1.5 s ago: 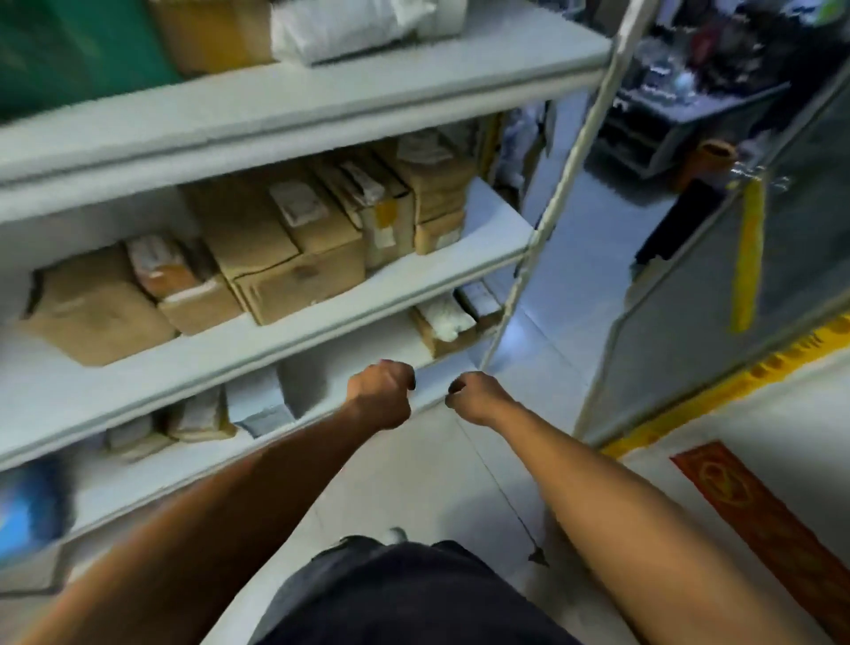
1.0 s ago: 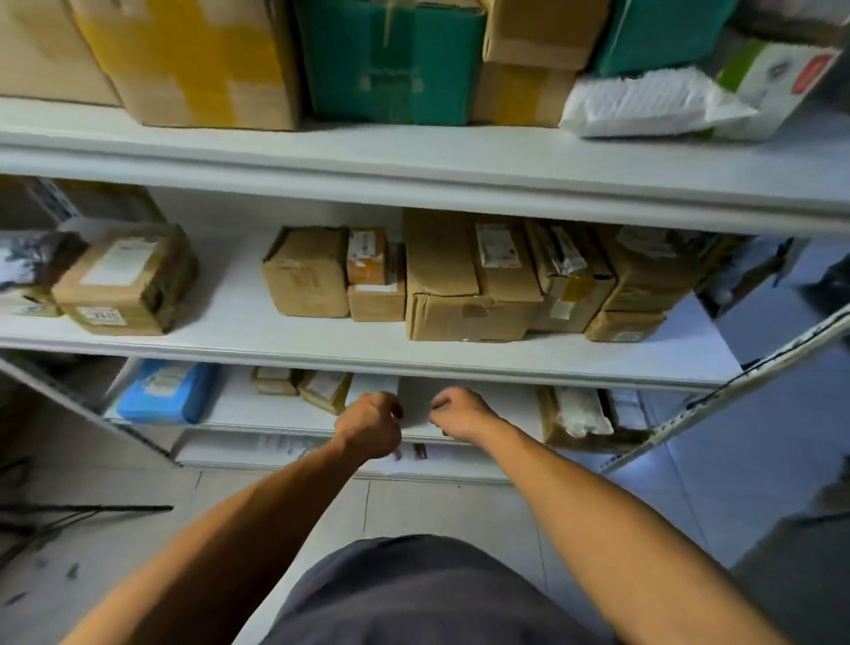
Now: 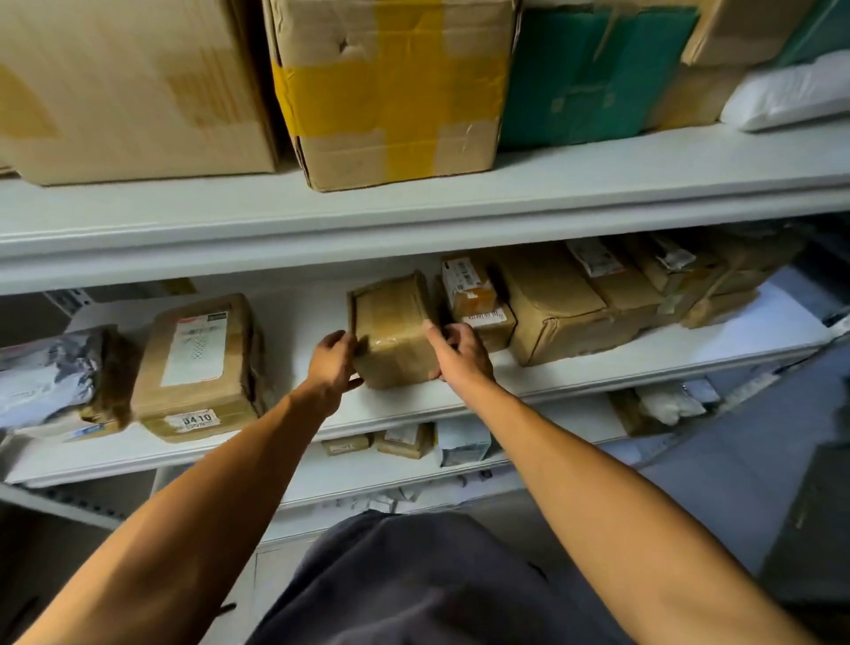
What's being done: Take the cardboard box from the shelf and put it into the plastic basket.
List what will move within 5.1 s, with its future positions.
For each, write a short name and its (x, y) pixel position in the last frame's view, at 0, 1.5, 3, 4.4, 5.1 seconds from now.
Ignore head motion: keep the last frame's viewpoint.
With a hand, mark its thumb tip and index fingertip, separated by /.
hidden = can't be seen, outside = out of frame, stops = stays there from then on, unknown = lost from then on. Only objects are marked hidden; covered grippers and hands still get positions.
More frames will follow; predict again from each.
plain brown cardboard box with handwriting: (393, 331) (363, 426) (302, 325) (312, 340) (312, 340)
small orange-taped box: (467, 285) (467, 285) (472, 278) (335, 325) (294, 306)
small flat cardboard box with white label: (489, 323) (489, 323) (489, 323) (489, 323) (460, 305)
left hand: (351, 338)/(354, 336) (321, 415)/(303, 442) (307, 364)/(295, 324) (334, 351)/(309, 322) (330, 322)/(274, 310)
right hand: (427, 321)/(437, 333) (395, 489)/(367, 345) (430, 338)/(450, 302) (418, 325)/(428, 309) (427, 322)/(483, 297)

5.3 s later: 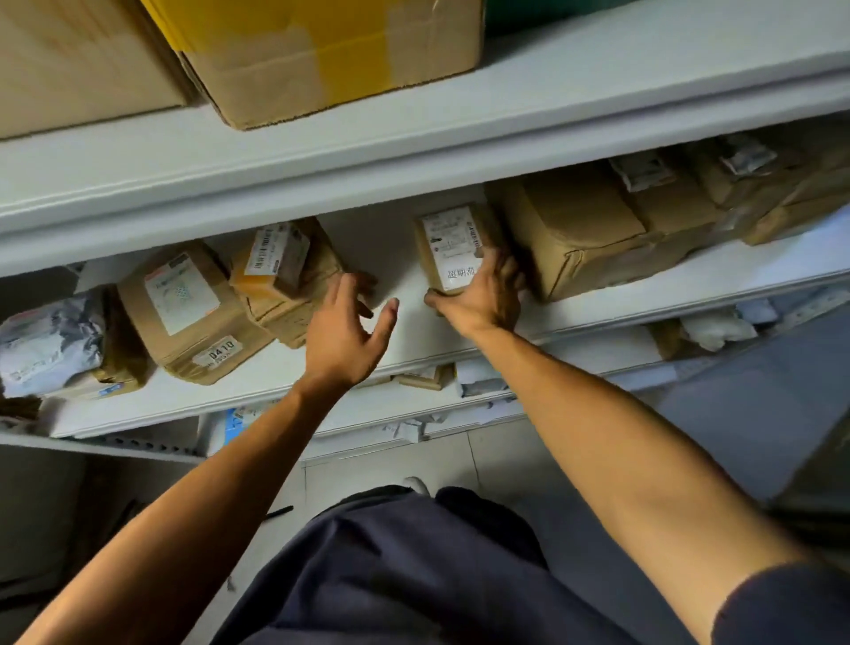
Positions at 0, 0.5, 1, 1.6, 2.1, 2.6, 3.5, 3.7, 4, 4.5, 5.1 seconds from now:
small flat cardboard box with white label: (456, 247) (544, 328) (633, 423) outside outside outside outside outside outside outside outside
left hand: (395, 295)/(371, 288) (508, 336)/(484, 311) (557, 399)/(554, 382) outside outside outside outside outside outside outside outside
right hand: (425, 298)/(479, 254) (545, 376)/(582, 362) (663, 474)/(662, 463) outside outside outside outside outside outside outside outside

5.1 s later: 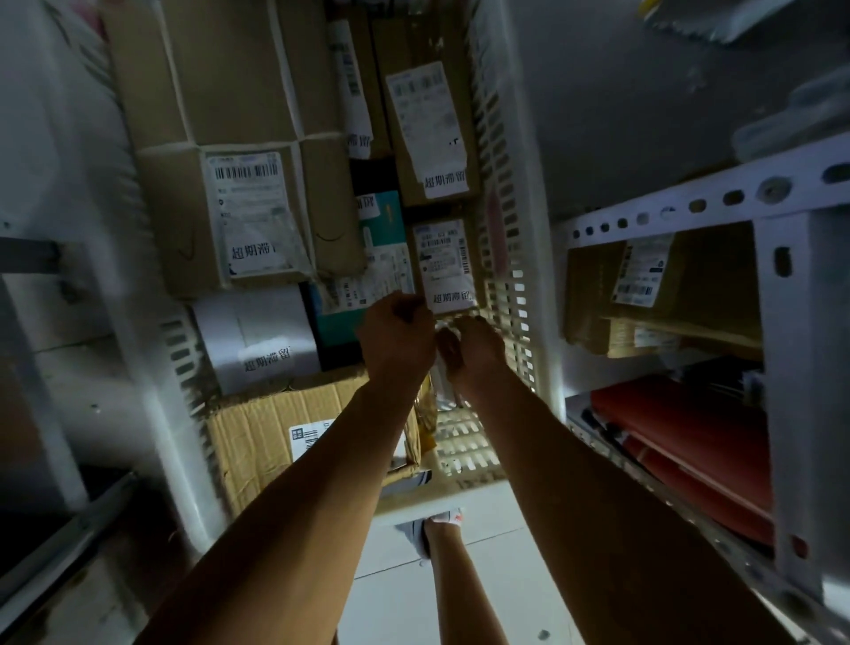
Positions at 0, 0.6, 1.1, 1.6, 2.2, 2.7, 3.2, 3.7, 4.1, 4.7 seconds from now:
left hand: (424, 307)/(428, 302) (373, 358)/(375, 321) outside unknown
right hand: (446, 318)/(443, 306) (442, 349)/(443, 354) outside unknown

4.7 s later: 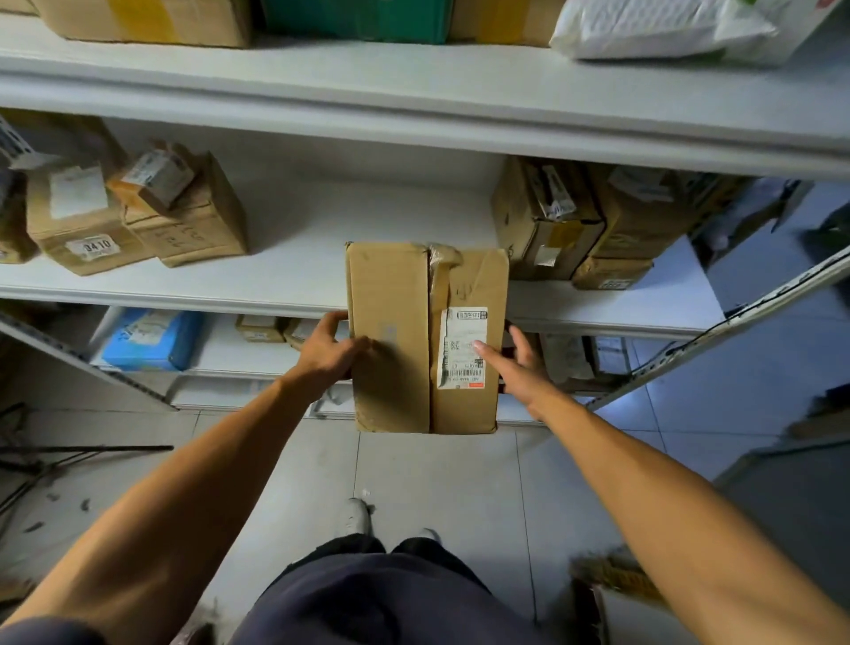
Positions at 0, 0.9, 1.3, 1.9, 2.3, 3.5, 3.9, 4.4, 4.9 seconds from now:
large cardboard box with loose flap and label: (428, 336) (420, 409) (427, 444) (429, 472) (422, 493) (413, 508) (423, 485) (416, 455) (422, 451)
left hand: (369, 336)/(353, 318) (355, 383)/(356, 395) (356, 444)/(373, 408) (361, 425)/(368, 444) (360, 394)/(364, 403) (362, 403)/(369, 385) (374, 426)/(385, 361) (407, 430)/(391, 349) (438, 435)/(410, 348)
right hand: (473, 342)/(496, 324) (482, 369)/(471, 395) (501, 391)/(479, 427) (492, 476)/(487, 475) (505, 513)/(480, 481) (485, 391)/(482, 398) (495, 435)/(487, 396) (493, 424)/(502, 406) (510, 412)/(517, 398)

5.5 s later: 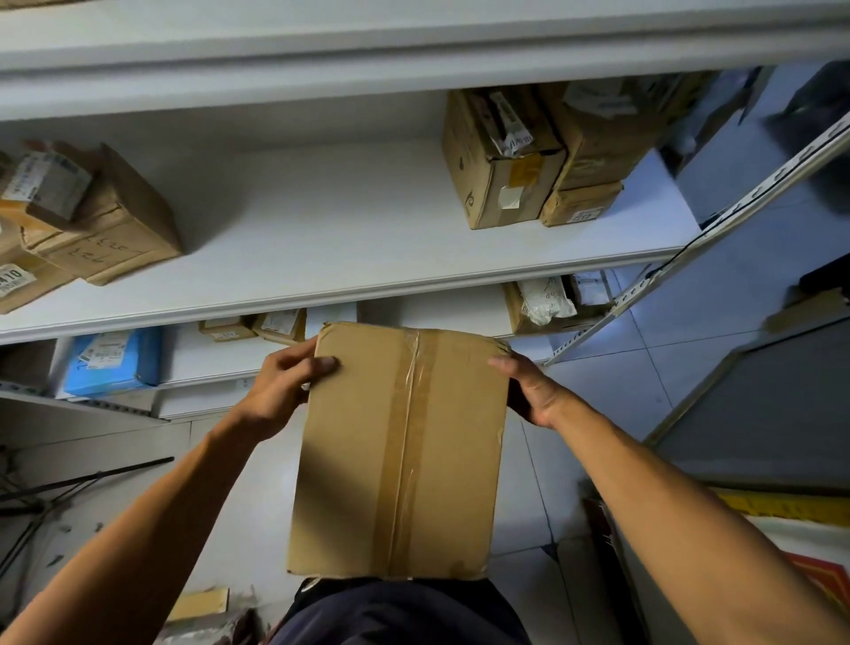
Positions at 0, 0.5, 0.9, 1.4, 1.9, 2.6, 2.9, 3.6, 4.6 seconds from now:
large cardboard box with loose flap and label: (402, 450) (426, 410) (424, 392) (403, 408) (398, 424) (404, 403) (390, 367) (362, 298) (342, 208)
left hand: (333, 360)/(344, 347) (411, 389)/(393, 368) (389, 364)/(388, 353) (353, 370)/(349, 372) (318, 409)/(322, 420) (323, 471)/(341, 456) (323, 443)/(331, 433) (314, 397)/(316, 381) (325, 272)/(321, 224)
right hand: (480, 366)/(464, 353) (411, 390)/(479, 332) (441, 343)/(451, 341) (407, 356)/(420, 360) (373, 384)/(391, 358) (308, 417)/(321, 380) (282, 383)/(298, 337) (250, 343)/(267, 293) (381, 281)/(408, 232)

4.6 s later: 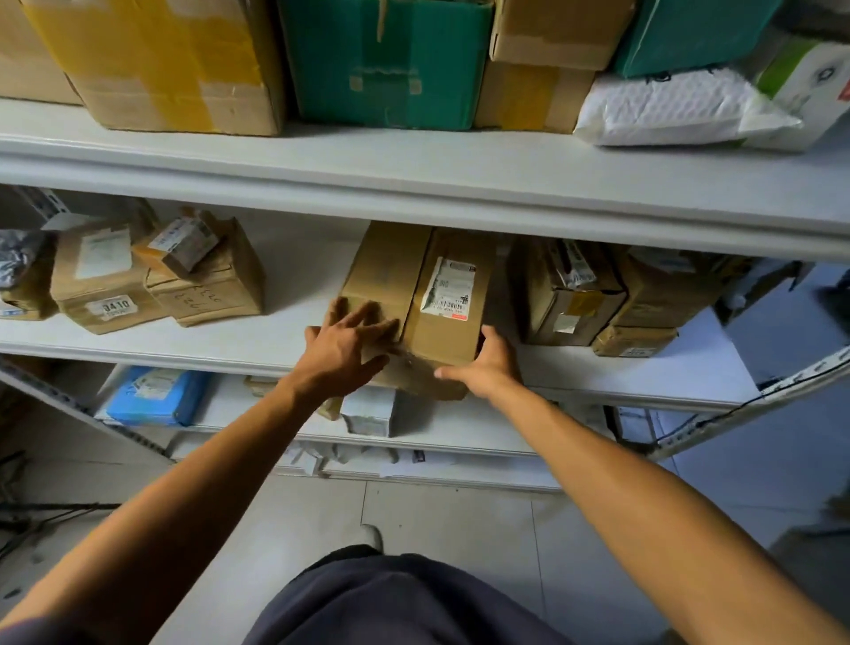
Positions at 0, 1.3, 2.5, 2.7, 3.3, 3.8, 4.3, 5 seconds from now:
large cardboard box with loose flap and label: (417, 306) (326, 284) (326, 284) (326, 284) (326, 284) hidden hidden hidden
narrow cardboard box with yellow tape: (567, 290) (563, 293) (523, 321) (519, 322) (561, 407) (642, 631) outside outside
left hand: (388, 359)/(395, 316) (531, 308)/(518, 288) (503, 314)/(492, 308) (492, 324)/(485, 319) (500, 410)/(513, 394) (575, 586)/(599, 572) outside outside
right hand: (436, 376)/(469, 336) (565, 314)/(630, 289) (530, 321)/(568, 322) (519, 337)/(566, 336) (529, 450)/(578, 433) outside outside outside

